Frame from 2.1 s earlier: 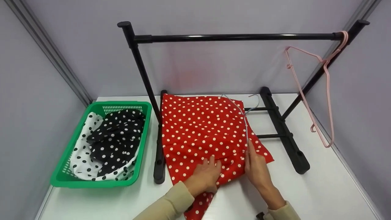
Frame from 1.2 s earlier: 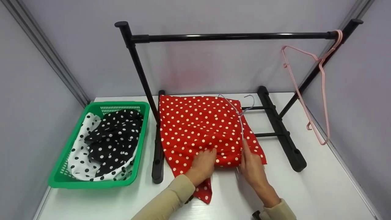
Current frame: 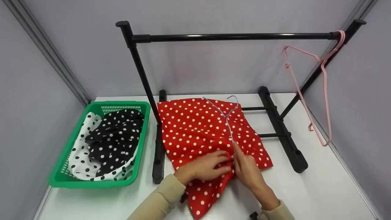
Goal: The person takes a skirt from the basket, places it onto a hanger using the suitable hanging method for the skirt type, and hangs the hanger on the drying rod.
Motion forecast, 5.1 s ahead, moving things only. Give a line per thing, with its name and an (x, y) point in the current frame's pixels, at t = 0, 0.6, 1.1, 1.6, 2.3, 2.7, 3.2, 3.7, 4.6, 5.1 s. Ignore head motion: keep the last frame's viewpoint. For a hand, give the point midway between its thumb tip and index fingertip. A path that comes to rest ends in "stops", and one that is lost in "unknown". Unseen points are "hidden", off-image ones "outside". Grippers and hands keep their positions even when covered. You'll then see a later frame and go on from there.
red polka-dot skirt: (209, 142) (210, 142) (209, 142) (210, 142) (216, 142) (219, 146) (224, 148) (222, 150) (228, 160) (226, 159)
light blue wire hanger: (227, 121) (230, 123) (227, 122) (224, 119) (227, 111) (231, 113) (233, 118) (238, 116) (242, 119) (248, 120)
left hand: (229, 161) (208, 145) (207, 146) (207, 146) (202, 136) (185, 105) (189, 97) (185, 103) (194, 122) (188, 119)
right hand: (232, 148) (234, 150) (231, 148) (231, 145) (246, 143) (257, 143) (261, 151) (265, 147) (278, 142) (271, 142)

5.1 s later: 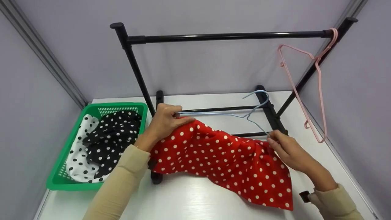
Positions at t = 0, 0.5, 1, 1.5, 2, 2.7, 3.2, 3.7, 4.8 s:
red polka-dot skirt: (223, 158) (222, 159) (225, 158) (222, 139) (221, 139) (216, 147) (213, 148) (224, 149) (217, 139)
light blue wire hanger: (244, 119) (241, 115) (238, 111) (227, 88) (224, 92) (227, 108) (220, 109) (216, 113) (229, 105)
left hand: (185, 119) (181, 112) (194, 124) (182, 114) (177, 115) (170, 115) (169, 112) (185, 111) (182, 108)
right hand: (267, 140) (264, 140) (272, 125) (287, 119) (280, 120) (261, 127) (259, 142) (263, 140) (267, 135)

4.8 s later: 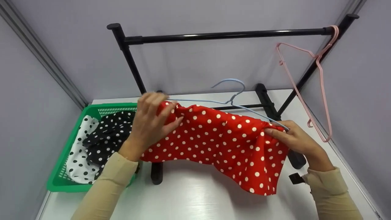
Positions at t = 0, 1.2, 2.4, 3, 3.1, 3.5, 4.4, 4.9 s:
red polka-dot skirt: (217, 139) (218, 135) (207, 147) (213, 133) (214, 128) (212, 123) (217, 147) (219, 155)
light blue wire hanger: (228, 105) (234, 98) (217, 94) (219, 84) (221, 80) (217, 78) (222, 95) (214, 101)
left hand: (180, 109) (173, 100) (152, 97) (172, 96) (189, 101) (245, 112) (182, 119) (174, 115)
right hand: (267, 135) (270, 132) (254, 131) (264, 125) (265, 124) (249, 133) (263, 107) (260, 124)

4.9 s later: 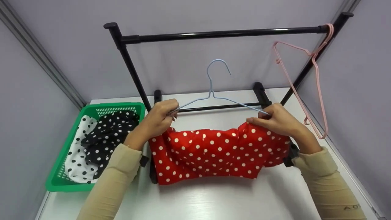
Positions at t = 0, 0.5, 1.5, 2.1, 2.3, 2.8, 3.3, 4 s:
red polka-dot skirt: (217, 153) (218, 143) (224, 129) (222, 133) (219, 133) (218, 137) (218, 139) (213, 140)
light blue wire hanger: (211, 99) (217, 91) (231, 86) (236, 87) (240, 83) (225, 93) (228, 92) (222, 85)
left hand: (172, 114) (164, 97) (167, 103) (173, 101) (170, 98) (174, 106) (169, 106) (169, 102)
right hand: (257, 122) (265, 114) (285, 106) (283, 107) (285, 106) (276, 110) (280, 108) (272, 108)

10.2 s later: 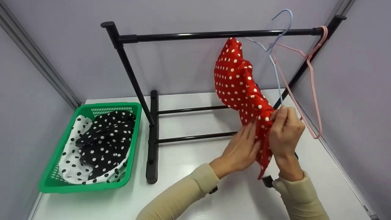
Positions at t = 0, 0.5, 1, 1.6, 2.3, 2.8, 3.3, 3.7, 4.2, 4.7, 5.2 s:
red polka-dot skirt: (247, 98) (258, 97) (265, 103) (268, 103) (270, 106) stops
light blue wire hanger: (269, 55) (285, 52) (293, 61) stops
left hand: (257, 126) (277, 148) (278, 152) (279, 155) (255, 165) (159, 137) (93, 138) (97, 145) (113, 156) (112, 156) (115, 151)
right hand: (277, 113) (293, 105) (297, 107) (301, 108) (300, 113) (238, 121) (154, 120) (122, 134) (117, 148) (120, 143) (122, 140)

